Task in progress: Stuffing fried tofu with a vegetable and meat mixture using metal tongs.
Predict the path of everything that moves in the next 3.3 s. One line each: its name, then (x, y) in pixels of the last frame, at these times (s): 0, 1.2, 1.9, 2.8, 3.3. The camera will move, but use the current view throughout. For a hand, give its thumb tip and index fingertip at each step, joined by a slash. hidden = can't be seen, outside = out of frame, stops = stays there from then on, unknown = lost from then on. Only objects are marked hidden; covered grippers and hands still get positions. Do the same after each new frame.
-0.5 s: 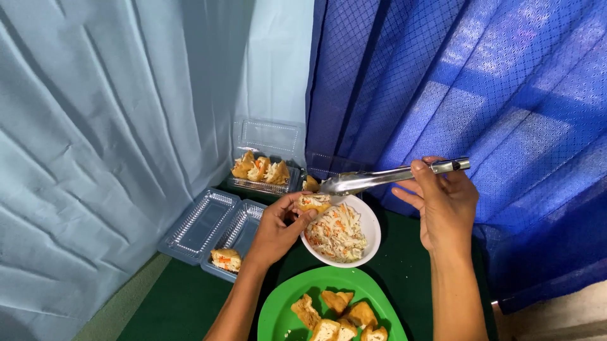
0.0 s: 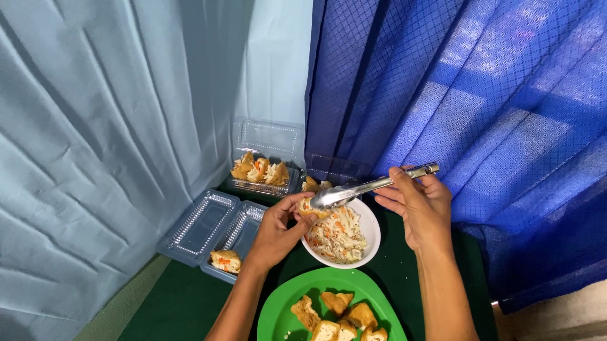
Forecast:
metal tongs: (376, 185) (369, 189) (371, 187) (360, 203) (396, 192)
stuffed fried tofu piece: (312, 207) (306, 213) (302, 213) (300, 210) (300, 209)
right hand: (391, 169)/(398, 171) (371, 187)/(382, 171) (385, 178)/(395, 168) (358, 193)/(367, 184) (392, 181)/(406, 177)

